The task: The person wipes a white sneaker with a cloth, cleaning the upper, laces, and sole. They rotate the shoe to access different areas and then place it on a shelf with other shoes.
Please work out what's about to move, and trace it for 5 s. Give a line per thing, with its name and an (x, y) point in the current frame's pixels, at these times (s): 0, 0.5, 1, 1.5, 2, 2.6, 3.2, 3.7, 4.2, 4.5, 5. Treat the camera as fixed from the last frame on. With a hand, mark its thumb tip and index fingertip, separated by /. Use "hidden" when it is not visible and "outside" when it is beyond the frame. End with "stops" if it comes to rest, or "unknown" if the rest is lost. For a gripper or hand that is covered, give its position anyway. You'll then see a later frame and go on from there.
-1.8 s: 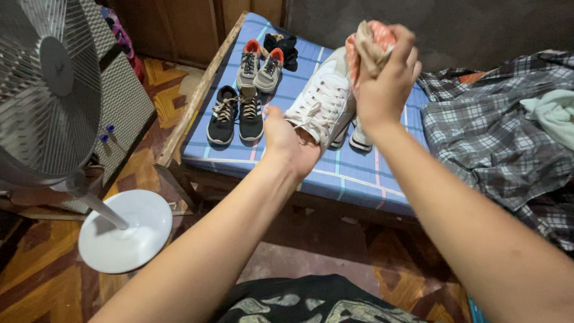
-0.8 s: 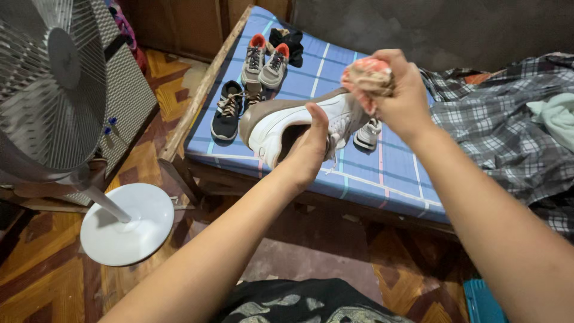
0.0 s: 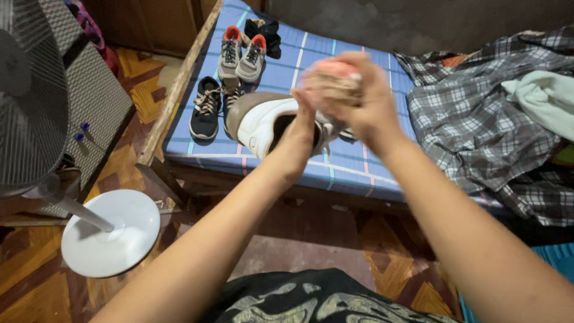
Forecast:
white sneaker with brown sole: (276, 119) (327, 117) (366, 74) (381, 97) (339, 78) (314, 56) (320, 57) (335, 90) (347, 84) (302, 53) (329, 97)
orange and beige patterned cloth: (332, 85) (375, 79) (402, 101) (423, 54) (379, 51) (335, 29) (328, 52) outside outside (335, 58) (329, 19)
left hand: (293, 94)/(332, 92) (313, 80)/(354, 88) (321, 82)/(355, 73) (392, 87)/(390, 85) (325, 57)/(335, 53) (311, 55)/(324, 49) (318, 68)/(322, 62) (314, 77)/(326, 68) (327, 72)/(337, 62) (299, 63)/(307, 59) (307, 80)/(315, 70)
right hand: (320, 97)/(335, 67) (362, 85)/(382, 56) (391, 105)/(431, 87) (419, 42)/(457, 24) (371, 62)/(400, 24) (330, 49)/(345, 18) (335, 71)/(343, 35) (328, 11)/outside (351, 12)/outside (341, 73)/(344, 40) (334, 29)/outside

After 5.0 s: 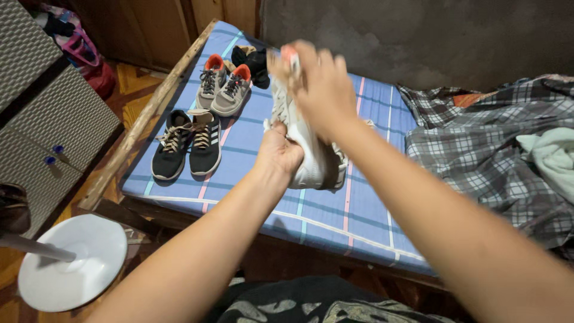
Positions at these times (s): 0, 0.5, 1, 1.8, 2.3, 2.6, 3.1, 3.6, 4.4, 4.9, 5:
white sneaker with brown sole: (305, 139) (311, 141) (284, 132) (315, 152) (294, 143) (259, 111) (276, 130) (251, 146) (270, 119) (281, 103) (270, 104)
orange and beige patterned cloth: (285, 67) (296, 67) (286, 111) (311, 68) (289, 68) (268, 127) (327, 172) (298, 141) (264, 106) (315, 136) (297, 106)
left hand: (281, 119)/(291, 107) (291, 122)/(303, 111) (277, 121)/(288, 111) (297, 133)/(309, 122) (276, 123)/(292, 112) (254, 120)/(260, 112) (273, 135)/(267, 124) (256, 119)/(282, 140) (251, 127)/(271, 123) (247, 87)/(256, 81) (252, 84)/(263, 77)
right hand: (293, 78)/(294, 45) (299, 83)/(302, 53) (285, 122)/(293, 97) (309, 75)/(315, 46) (293, 83)/(299, 47) (280, 144)/(280, 111) (344, 140)/(321, 137) (293, 155)/(309, 120) (262, 114)/(268, 92) (299, 147)/(324, 108) (288, 123)/(301, 87)

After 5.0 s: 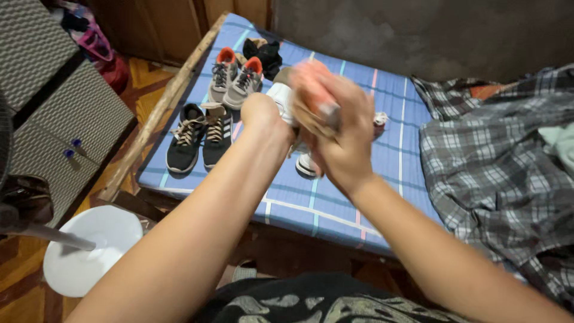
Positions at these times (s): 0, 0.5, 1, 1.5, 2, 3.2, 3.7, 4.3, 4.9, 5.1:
white sneaker with brown sole: (283, 99) (303, 146) (315, 137) (321, 141) (296, 154) (370, 168) (322, 132) (290, 98) (253, 107) (249, 106)
orange and beige patterned cloth: (314, 100) (293, 94) (313, 86) (315, 82) (288, 105) (351, 109) (363, 148) (334, 130) (300, 116) (220, 110)
left hand: (266, 79)/(277, 71) (289, 108)/(305, 126) (297, 100)/(313, 123) (306, 100)/(323, 125) (296, 115)/(303, 124) (333, 108)/(371, 127) (311, 119)/(346, 109) (272, 86)/(291, 69) (227, 79)/(236, 55) (226, 89)/(232, 63)
right hand: (305, 118)/(318, 81) (290, 102)/(302, 86) (305, 89)/(309, 75) (320, 88)/(318, 73) (302, 122)/(301, 97) (351, 124)/(351, 106) (353, 164)/(368, 136) (314, 147)/(324, 116) (285, 127)/(286, 96) (256, 138)/(219, 113)

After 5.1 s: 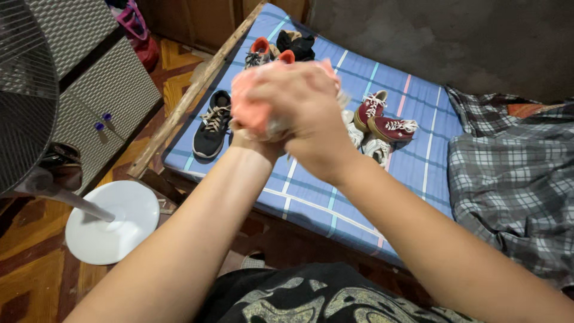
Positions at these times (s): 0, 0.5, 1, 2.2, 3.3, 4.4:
white sneaker with brown sole: (285, 99) (276, 93) hidden (324, 160) (309, 114) (302, 93)
orange and beige patterned cloth: (262, 100) (307, 116) (284, 93) (332, 105) (345, 111) (344, 135)
left hand: (265, 81)/(275, 55) (262, 77)/(262, 49) (275, 79)/(288, 83) (355, 163)/(343, 143) (329, 174)/(321, 161) (293, 79)/(311, 76)
right hand: (292, 133)/(262, 103) (313, 140)/(314, 107) (275, 114)/(295, 86) (321, 113)/(324, 91) (319, 119)/(357, 93) (327, 138)/(353, 102)

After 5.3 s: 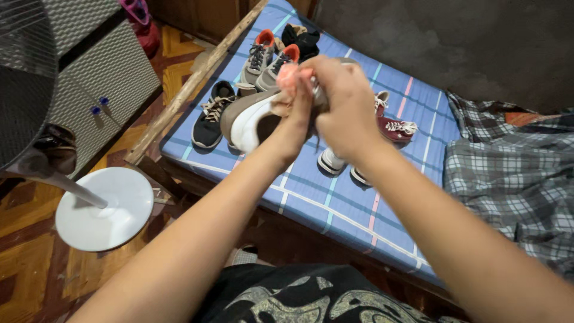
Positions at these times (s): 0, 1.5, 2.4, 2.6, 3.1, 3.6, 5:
white sneaker with brown sole: (269, 115) (258, 135) (277, 136) (311, 143) (363, 141) (362, 99) (256, 91)
orange and beige patterned cloth: (294, 85) (293, 125) (333, 96) (356, 105) (397, 118) (391, 118) (304, 22)
left hand: (298, 77)/(329, 78) (352, 200)/(350, 128) (339, 105)/(351, 104) (314, 83)/(363, 107) (329, 77)/(400, 109) (314, 90)/(363, 88) (181, 102)/(253, 80)
right hand: (322, 99)/(314, 76) (321, 138)/(303, 112) (334, 111)/(343, 85) (365, 130)/(371, 89) (389, 132)/(404, 108) (383, 133)/(415, 106) (288, 10)/outside

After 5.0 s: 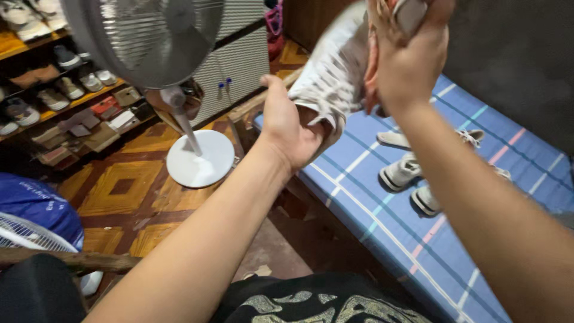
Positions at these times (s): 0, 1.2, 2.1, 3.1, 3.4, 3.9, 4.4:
white sneaker with brown sole: (330, 79) (217, 130) (195, 132) (225, 132) (213, 138) (194, 148) hidden
orange and beige patterned cloth: (390, 27) (268, 92) (242, 101) (247, 113) (165, 135) (187, 125) (173, 141)
left hand: (269, 70)/(331, 70) (237, 129)/(269, 134) (251, 175)/(266, 122) (271, 211)/(270, 188) (272, 207)/(272, 138) (274, 198)/(273, 160) (260, 179)/(258, 130)
right hand: (379, 13)/outside (271, 103)/(263, 73) (240, 112)/(243, 84) (229, 128)/(239, 105) (191, 139)/(170, 122) (197, 138)/(191, 110) (195, 145)/(179, 119)

